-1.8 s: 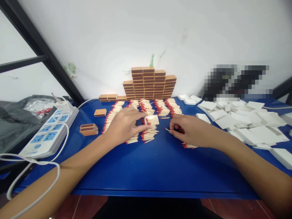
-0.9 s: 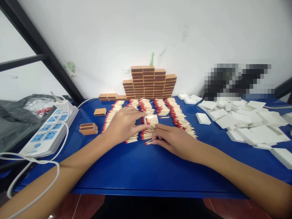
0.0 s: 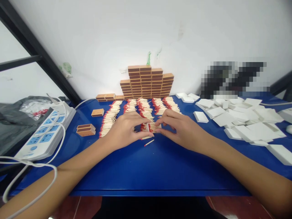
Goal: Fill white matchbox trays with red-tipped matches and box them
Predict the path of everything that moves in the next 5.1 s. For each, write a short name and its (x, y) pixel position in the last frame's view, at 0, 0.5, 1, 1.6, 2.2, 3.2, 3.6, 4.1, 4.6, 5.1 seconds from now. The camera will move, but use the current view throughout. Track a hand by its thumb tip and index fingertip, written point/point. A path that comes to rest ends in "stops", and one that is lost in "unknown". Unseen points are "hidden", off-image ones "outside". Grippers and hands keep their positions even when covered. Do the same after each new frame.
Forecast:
white matchbox tray: (154, 128) (156, 130) (149, 121) (149, 122) (149, 122) (148, 119) (148, 119) (147, 120) (154, 127) (154, 127)
small bunch of red-tipped matches: hidden hidden hidden hidden hidden hidden (145, 141) (151, 130) (154, 123) (154, 125)
left hand: (153, 136)/(152, 123) (154, 138)/(153, 124) (148, 128)/(145, 118) (148, 129)/(146, 118) (148, 129)/(145, 118) (148, 126)/(144, 116) (148, 127)/(144, 116) (148, 127)/(144, 117) (153, 134)/(151, 122) (153, 135)/(151, 124)
right hand: (158, 129)/(157, 128) (158, 127)/(159, 127) (154, 141)/(152, 142) (152, 138)/(150, 140) (155, 133)/(155, 135) (151, 138)/(149, 139) (152, 140)/(152, 142) (158, 131)/(160, 133) (161, 124)/(160, 124) (161, 124)/(162, 126)

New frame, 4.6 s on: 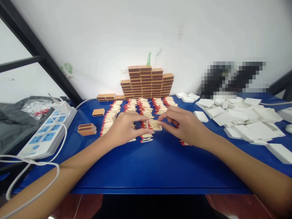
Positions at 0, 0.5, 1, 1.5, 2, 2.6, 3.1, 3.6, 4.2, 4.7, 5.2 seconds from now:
white matchbox tray: (154, 125) (154, 126) (149, 118) (149, 118) (149, 119) (154, 127) (149, 119) (149, 121) (152, 124) (150, 120) (150, 119)
small bunch of red-tipped matches: hidden hidden (146, 140) (146, 142) (146, 143) (154, 124) hidden hidden hidden hidden hidden
red-tipped match: hidden hidden hidden hidden hidden (147, 141) (147, 141) (146, 141) (152, 120) hidden hidden
left hand: (153, 133)/(151, 121) (154, 134)/(152, 123) (149, 124)/(145, 115) (149, 126)/(145, 115) (149, 127)/(145, 116) (154, 134)/(152, 122) (148, 126)/(145, 117) (149, 127)/(146, 118) (151, 130)/(148, 121) (151, 127)/(147, 118) (150, 126)/(146, 116)
right hand: (161, 122)/(160, 122) (161, 123)/(162, 125) (151, 143)/(149, 142) (151, 141)/(151, 143) (152, 142)/(154, 144) (160, 123)/(162, 125) (154, 137)/(154, 137) (152, 139)/(151, 142) (159, 123)/(159, 125) (156, 127)/(156, 128) (152, 137)/(149, 137)

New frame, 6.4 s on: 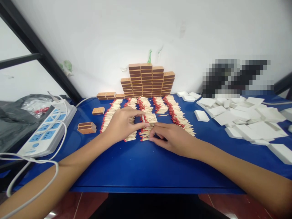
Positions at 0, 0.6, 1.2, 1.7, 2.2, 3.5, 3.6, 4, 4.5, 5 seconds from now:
white matchbox tray: (150, 119) (150, 118) (155, 126) (149, 118) (149, 118) (152, 123) (153, 123) (153, 126) (153, 125) (149, 117)
small bunch of red-tipped matches: (145, 139) (146, 142) (154, 123) hidden hidden hidden hidden hidden hidden hidden
small bunch of red-tipped matches: hidden hidden hidden (147, 137) (148, 138) (152, 127) (153, 126) hidden hidden hidden
left hand: (149, 126)/(146, 115) (149, 126)/(146, 115) (154, 133)/(152, 121) (149, 125)/(145, 114) (149, 125)/(145, 115) (151, 130)/(149, 119) (152, 132)/(150, 120) (153, 133)/(151, 121) (153, 134)/(151, 121) (149, 123)/(145, 114)
right hand: (152, 138)/(152, 140) (152, 140)/(154, 142) (160, 123)/(159, 124) (154, 136)/(153, 138) (156, 134)/(157, 137) (160, 124)/(160, 125) (159, 125)/(159, 126) (158, 127)/(159, 128) (159, 127)/(157, 129) (154, 136)/(150, 136)

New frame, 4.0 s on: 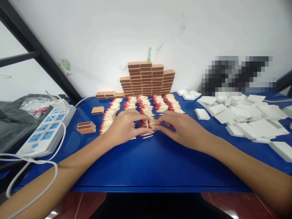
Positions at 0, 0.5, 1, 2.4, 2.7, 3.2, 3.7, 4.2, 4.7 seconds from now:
white matchbox tray: (153, 125) (153, 124) (149, 116) (148, 116) (148, 117) (148, 116) (152, 120) (153, 123) (155, 125)
left hand: (153, 133)/(151, 120) (153, 133)/(151, 120) (149, 122)/(144, 113) (148, 122)/(143, 113) (148, 123)/(144, 113) (149, 123)/(144, 114) (152, 128)/(148, 117) (153, 131)/(150, 119) (154, 133)/(152, 121)
right hand: (159, 126)/(159, 127) (159, 127)/(157, 128) (154, 135)/(150, 135) (156, 132)/(154, 133) (155, 134)/(153, 135) (152, 136)/(154, 139) (161, 120)/(164, 122) (160, 125)/(160, 126) (159, 124)/(160, 124)

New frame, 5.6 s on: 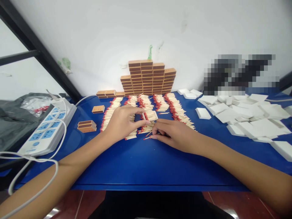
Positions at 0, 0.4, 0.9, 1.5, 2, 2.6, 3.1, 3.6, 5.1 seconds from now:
white matchbox tray: (151, 116) (150, 116) (151, 117) (151, 117) (150, 118) (151, 120) (156, 125) stops
small bunch of red-tipped matches: (148, 136) (154, 137) (154, 138) (154, 138) (154, 140) (156, 127) (156, 122) stops
left hand: (151, 123)/(146, 113) (151, 123)/(145, 113) (151, 124)/(146, 114) (150, 124)/(146, 114) (150, 125)/(146, 115) (151, 127)/(147, 117) (155, 132)/(152, 120) (155, 133)/(153, 121) (157, 134)/(155, 121)
right hand: (153, 136)/(154, 137) (161, 138)/(166, 138) (161, 136)/(165, 139) (161, 135)/(165, 140) (160, 136)/(164, 140) (163, 126)/(167, 129) (162, 124)/(163, 125) (162, 125)/(162, 127) (159, 125)/(163, 123)

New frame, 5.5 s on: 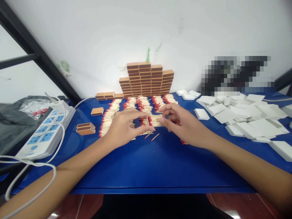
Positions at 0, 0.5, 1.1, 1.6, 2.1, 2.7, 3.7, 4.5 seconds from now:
white matchbox tray: (155, 121) (156, 122) (156, 124) (159, 127) (158, 125) (149, 111) (147, 116) (141, 108)
orange matchbox sleeve: (97, 111) (97, 111) (97, 111) (97, 111) (97, 111) (97, 111) (97, 111) (153, 100)
left hand: (155, 130)/(150, 118) (153, 129)/(153, 118) (154, 132)/(157, 118) (154, 133)/(160, 123) (153, 130)/(159, 122) (146, 119)/(145, 107) (148, 122)/(145, 111) (141, 112)/(137, 105)
right hand: (159, 120)/(161, 114) (154, 122)/(156, 119) (154, 123)/(157, 125) (154, 122)/(157, 125) (155, 120)/(157, 124) (174, 61)/(178, 70) (98, 104)/(102, 103) (152, 104)/(148, 97)

